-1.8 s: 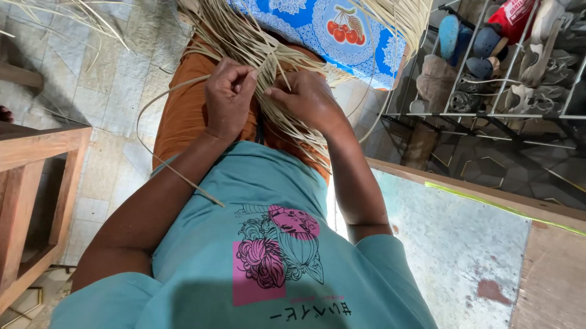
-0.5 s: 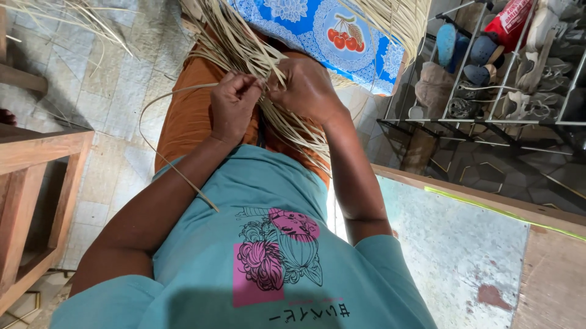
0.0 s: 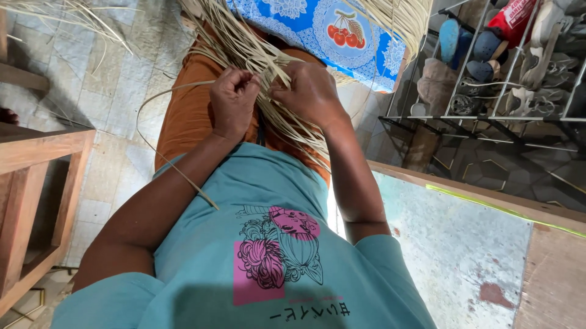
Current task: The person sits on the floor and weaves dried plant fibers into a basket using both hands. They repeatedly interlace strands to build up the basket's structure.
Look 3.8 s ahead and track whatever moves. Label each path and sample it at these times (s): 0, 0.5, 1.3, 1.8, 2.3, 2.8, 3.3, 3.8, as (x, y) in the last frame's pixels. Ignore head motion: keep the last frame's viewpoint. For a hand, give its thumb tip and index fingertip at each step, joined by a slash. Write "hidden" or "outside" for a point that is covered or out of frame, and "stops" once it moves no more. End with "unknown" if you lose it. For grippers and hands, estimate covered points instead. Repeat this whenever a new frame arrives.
left hand: (256, 76)/(256, 84) (255, 71)/(257, 83) (262, 77)/(260, 91) (258, 77)/(254, 89) (265, 73)/(247, 94) (261, 70)/(233, 89) (260, 68)/(241, 87) (261, 69)/(240, 90)
right hand: (274, 89)/(278, 93) (273, 92)/(280, 96) (262, 71)/(270, 68) (273, 70)/(276, 71) (273, 71)/(281, 79) (266, 65)/(262, 54) (267, 61)/(263, 61) (253, 56)/(264, 57)

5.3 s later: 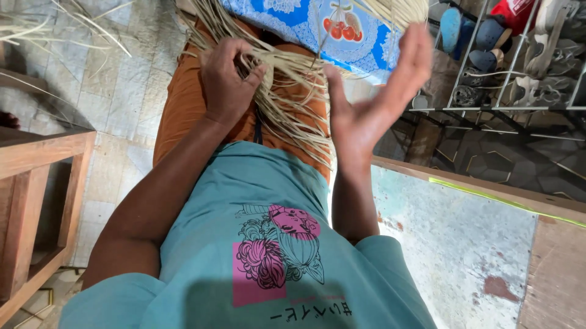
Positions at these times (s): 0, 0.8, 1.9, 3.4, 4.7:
partly woven bundle of dried plant fibers: (266, 73) (260, 73) (261, 68) (262, 57) (267, 73)
left hand: (262, 64)/(250, 55) outside (252, 45)/(238, 76) (266, 62)/(262, 70) (265, 77)/(259, 81)
right hand: (326, 67)/(396, 35) (270, 105)/(279, 119) (250, 89)/(262, 99) (290, 68)/(288, 68) outside/(248, 10)

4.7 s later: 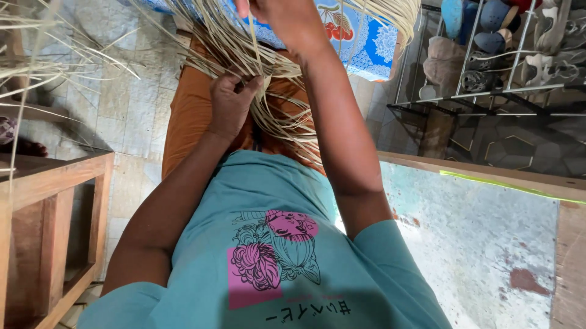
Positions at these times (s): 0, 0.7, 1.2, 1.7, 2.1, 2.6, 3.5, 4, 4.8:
single dried fiber strand: (254, 38) (204, 94) (190, 117) hidden hidden hidden hidden hidden hidden
left hand: (259, 81)/(254, 86) (259, 77)/(252, 79) (252, 77)/(251, 83) (208, 79)/(209, 89) (250, 66)/(242, 82) (253, 76)/(252, 74) (249, 76)/(248, 80) (249, 75)/(247, 79) (252, 77)/(253, 76)
right hand: outside/(229, 18) (151, 106)/(152, 113) (249, 83)/(258, 99) (255, 76)/(281, 95) (254, 85)/(271, 103) (262, 81)/(263, 88) (264, 88)/(287, 109) (275, 121)/(309, 132) (244, 63)/(241, 66)

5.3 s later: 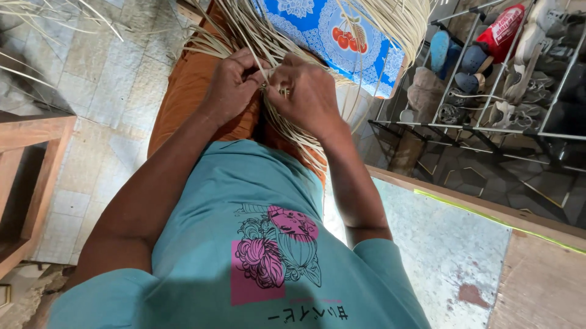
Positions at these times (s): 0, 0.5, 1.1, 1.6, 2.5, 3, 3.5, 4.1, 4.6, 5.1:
partly woven bundle of dried plant fibers: (269, 78) (279, 78) (281, 78) (279, 77) (276, 77) (282, 79) (283, 78) (282, 78) (281, 84) (287, 82)
left hand: (265, 73)/(259, 80) (275, 71)/(273, 76) (278, 74)/(277, 78) (279, 75)/(275, 81) (278, 77)/(280, 80) (283, 76)/(279, 83) (282, 82)/(278, 91) (286, 86)/(283, 93) (280, 83)/(277, 89) (283, 84)/(279, 89)
right hand: (271, 83)/(274, 92) (278, 97)/(285, 104) (290, 96)/(293, 97) (281, 60)/(297, 72) (284, 102)/(286, 104) (283, 98)/(295, 108) (279, 61)/(290, 80) (281, 63)/(284, 70) (282, 109)/(283, 101) (288, 99)/(297, 99)

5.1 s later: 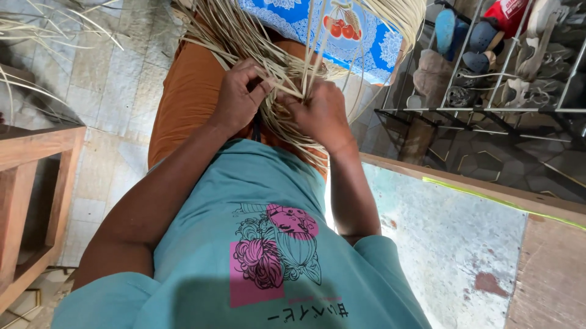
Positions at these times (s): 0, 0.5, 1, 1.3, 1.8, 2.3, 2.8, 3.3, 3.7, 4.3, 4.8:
partly woven bundle of dried plant fibers: (277, 77) (275, 77) (273, 72) (273, 73) (272, 73) (277, 78) (277, 78) (282, 77) (275, 76) (269, 78) (289, 50)
left hand: (273, 79)/(269, 85) (277, 82)/(282, 72) (275, 82)/(281, 77) (276, 83)/(264, 95) (276, 85)/(261, 96) (276, 81)/(279, 81) (275, 88)/(274, 88) (287, 85)/(281, 64) (276, 56)/(268, 64) (214, 56)/(211, 61) (286, 66)/(278, 74)
right hand: (279, 94)/(288, 93) (262, 63)/(260, 65) (281, 75)/(271, 69) (276, 68)/(275, 69) (277, 67)/(273, 60) (293, 78)/(286, 72) (286, 102)/(283, 97) (309, 161)/(298, 153) (273, 117)/(283, 121) (277, 117)/(285, 131) (268, 93)/(271, 92)

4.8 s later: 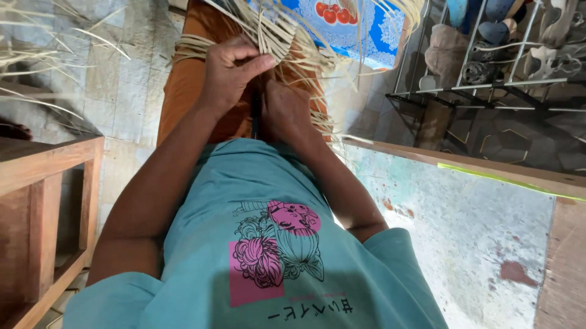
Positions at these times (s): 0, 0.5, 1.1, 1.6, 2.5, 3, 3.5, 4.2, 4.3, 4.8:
partly woven bundle of dried plant fibers: (277, 44) (265, 48) (261, 57) (260, 57) (261, 53) (264, 56) (267, 52) (279, 59) (276, 54) (264, 52)
single dried fiber strand: hidden hidden hidden hidden hidden hidden hidden (217, 105) (205, 139) (166, 142)
left hand: (273, 61)/(267, 71) (265, 61)/(252, 77) (269, 68)/(263, 72) (267, 69)/(263, 77) (263, 64)/(265, 73) (270, 62)/(267, 72) (269, 59)/(263, 81) (277, 70)/(268, 82) (273, 64)/(272, 71) (249, 61)/(238, 73)
right hand: (261, 90)/(265, 88) (283, 126)/(301, 145) (290, 58)/(275, 74) unknown

